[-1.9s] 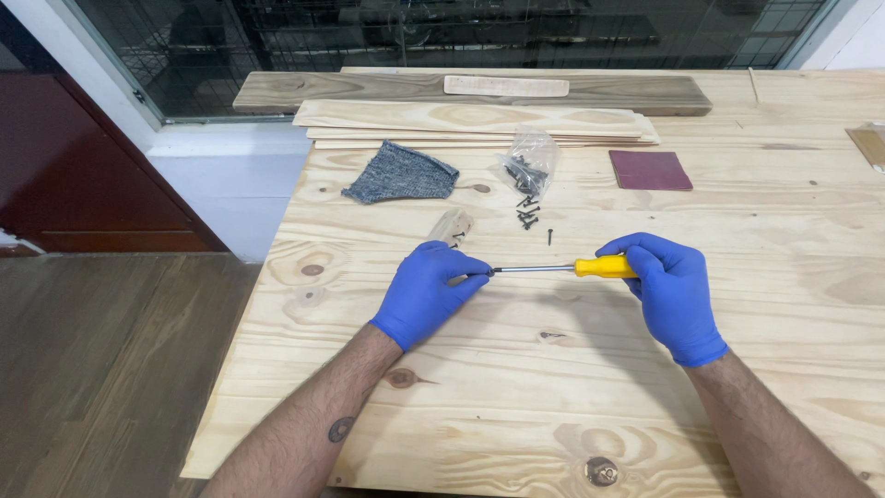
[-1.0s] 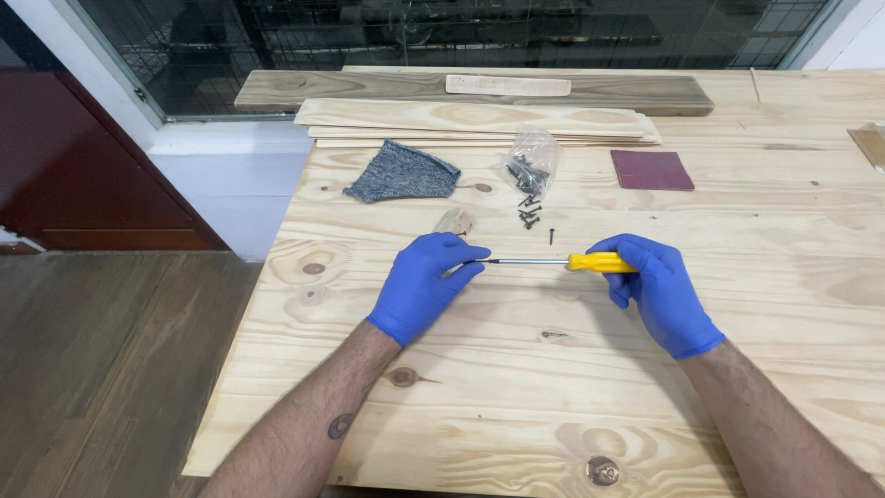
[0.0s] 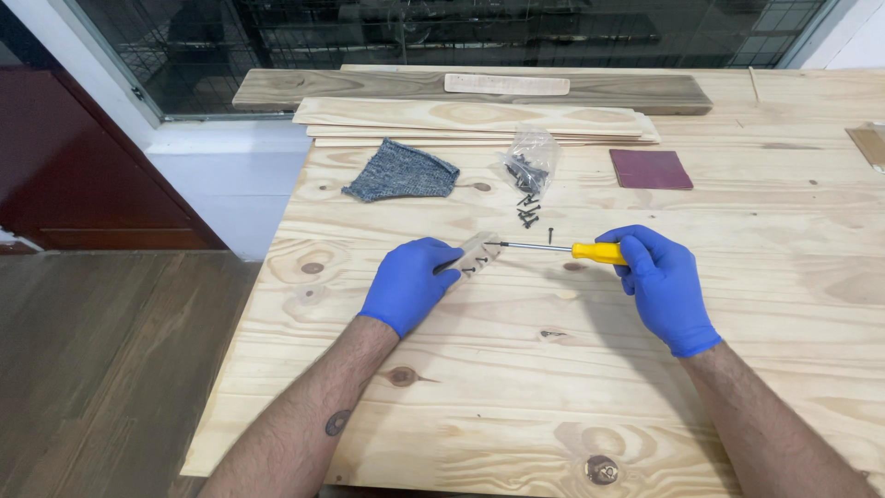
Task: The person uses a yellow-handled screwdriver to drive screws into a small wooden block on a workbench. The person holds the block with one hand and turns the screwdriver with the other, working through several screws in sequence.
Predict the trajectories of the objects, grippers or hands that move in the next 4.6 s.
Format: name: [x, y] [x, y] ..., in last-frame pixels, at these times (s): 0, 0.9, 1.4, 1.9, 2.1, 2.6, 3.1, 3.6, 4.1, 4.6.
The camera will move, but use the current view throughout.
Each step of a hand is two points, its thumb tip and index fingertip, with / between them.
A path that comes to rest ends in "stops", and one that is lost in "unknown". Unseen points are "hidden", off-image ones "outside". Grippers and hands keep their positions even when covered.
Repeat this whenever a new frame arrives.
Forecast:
right hand: [627, 239]/[605, 242] [626, 242]/[607, 245] [625, 242]/[606, 246] [619, 260]/[610, 240] [615, 252]/[612, 244] [617, 252]/[611, 238] [619, 251]/[603, 229] [620, 252]/[602, 216] [617, 254]/[600, 216] [614, 256]/[601, 216]

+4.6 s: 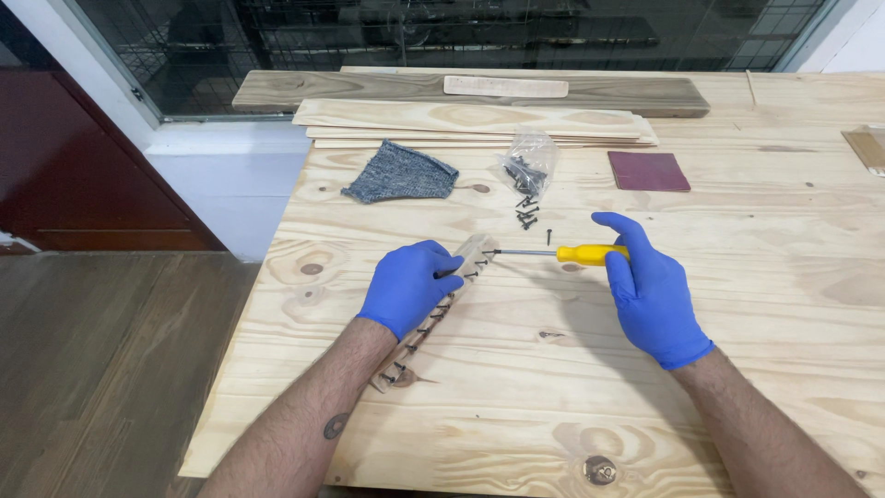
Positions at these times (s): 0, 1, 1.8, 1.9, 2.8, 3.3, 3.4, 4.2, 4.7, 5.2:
right hand: [614, 257]/[601, 218] [611, 256]/[600, 218] [602, 260]/[590, 213] [602, 261]/[589, 219] [596, 261]/[586, 243] [594, 261]/[588, 237] [590, 263]/[586, 244] [595, 264]/[580, 241] [605, 255]/[594, 255] [583, 267]/[573, 254]

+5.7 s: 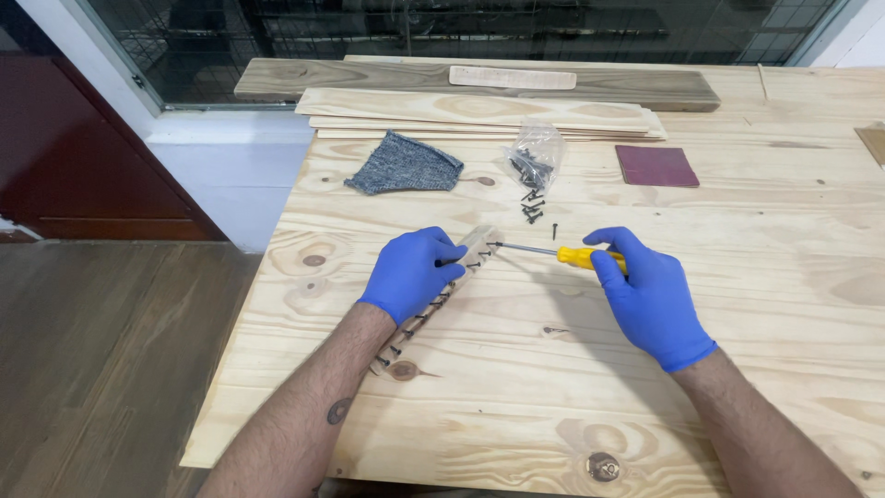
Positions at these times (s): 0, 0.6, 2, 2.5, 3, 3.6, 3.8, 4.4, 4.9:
yellow-handled screwdriver: [564, 255] [569, 257] [635, 230] [625, 232] [582, 270] [546, 298] stops
small wooden block studded with screws: [431, 297] [428, 295] [443, 267] [479, 274] [479, 274] [456, 278] stops
black screw: [494, 243] [490, 242] [481, 307] [491, 327] [489, 327] [427, 325] stops
left hand: [458, 269]/[463, 250] [456, 269]/[462, 249] [433, 251]/[452, 240] [454, 260]/[470, 244] [459, 255]/[468, 239] [445, 247]/[468, 221] [451, 247]/[473, 222] [447, 243]/[464, 222] [439, 264]/[460, 237]
right hand: [602, 257]/[595, 248] [595, 257]/[585, 256] [615, 272]/[597, 246] [611, 272]/[596, 248] [572, 276]/[573, 264] [566, 267]/[559, 258] [559, 269]/[549, 239] [579, 261]/[564, 255] [581, 260]/[581, 259]

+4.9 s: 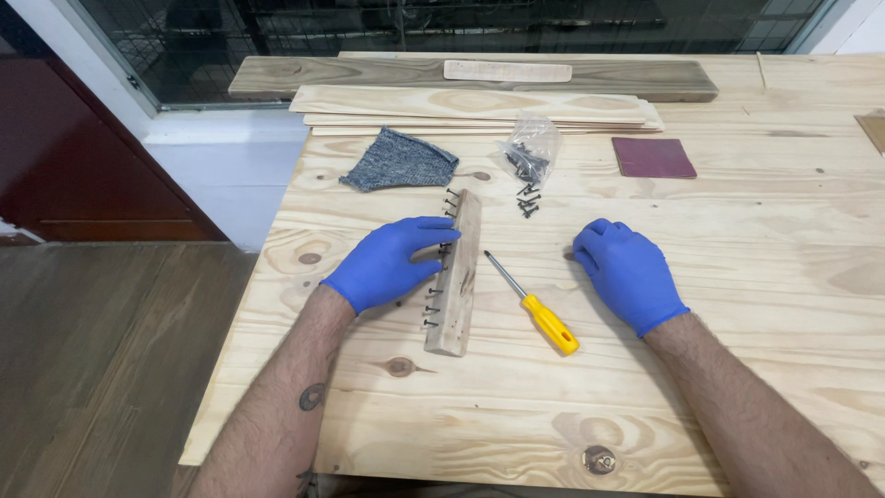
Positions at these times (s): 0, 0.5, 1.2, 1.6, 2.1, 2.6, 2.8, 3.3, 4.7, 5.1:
yellow-handled screwdriver: [531, 303] [531, 303] [531, 303] [531, 303] [531, 303] [531, 303] [531, 303] [531, 303] [513, 287] [526, 305]
small wooden block studded with screws: [456, 274] [468, 264] [472, 264] [476, 264] [476, 265] [475, 265] [475, 265] [476, 264] [475, 263] [459, 240]
black screw: [431, 324] [444, 313] [447, 312] [452, 316] [453, 316] [453, 316] [453, 316] [453, 316] [454, 316] hidden
black screw: hidden hidden [508, 295] [487, 325] [485, 328] [488, 326] [489, 325] [490, 326] [485, 329] [478, 296]
left hand: [436, 261]/[457, 233] [455, 248]/[461, 220] [471, 302]/[477, 247] [460, 344]/[489, 259] unknown
right hand: [579, 255]/[579, 254] [582, 258]/[581, 254] [523, 302]/[517, 294] [505, 319]/[497, 320] [501, 326]/[495, 326] [501, 323]/[496, 320] [500, 319]/[499, 317] [501, 322]/[503, 321] [493, 324]/[501, 312] [540, 324]/[541, 285]

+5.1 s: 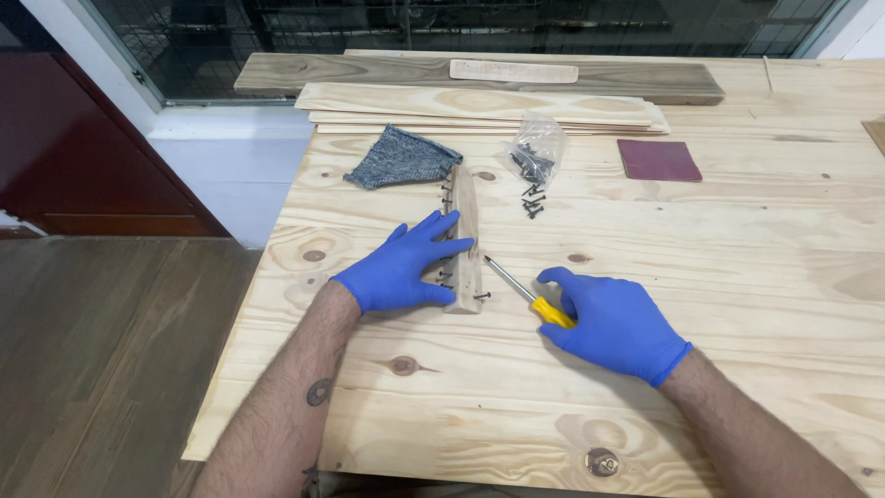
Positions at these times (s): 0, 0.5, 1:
yellow-handled screwdriver: [539, 304] [563, 252] [583, 242]
small wooden block studded with screws: [465, 239] [469, 231] [475, 218]
black screw: [483, 296] [486, 283] [493, 266]
left hand: [459, 300]/[473, 244] [474, 297]/[478, 243] [481, 284]/[480, 236]
right hand: [545, 325]/[546, 286] [582, 261]/[576, 248] [621, 236]/[633, 201]

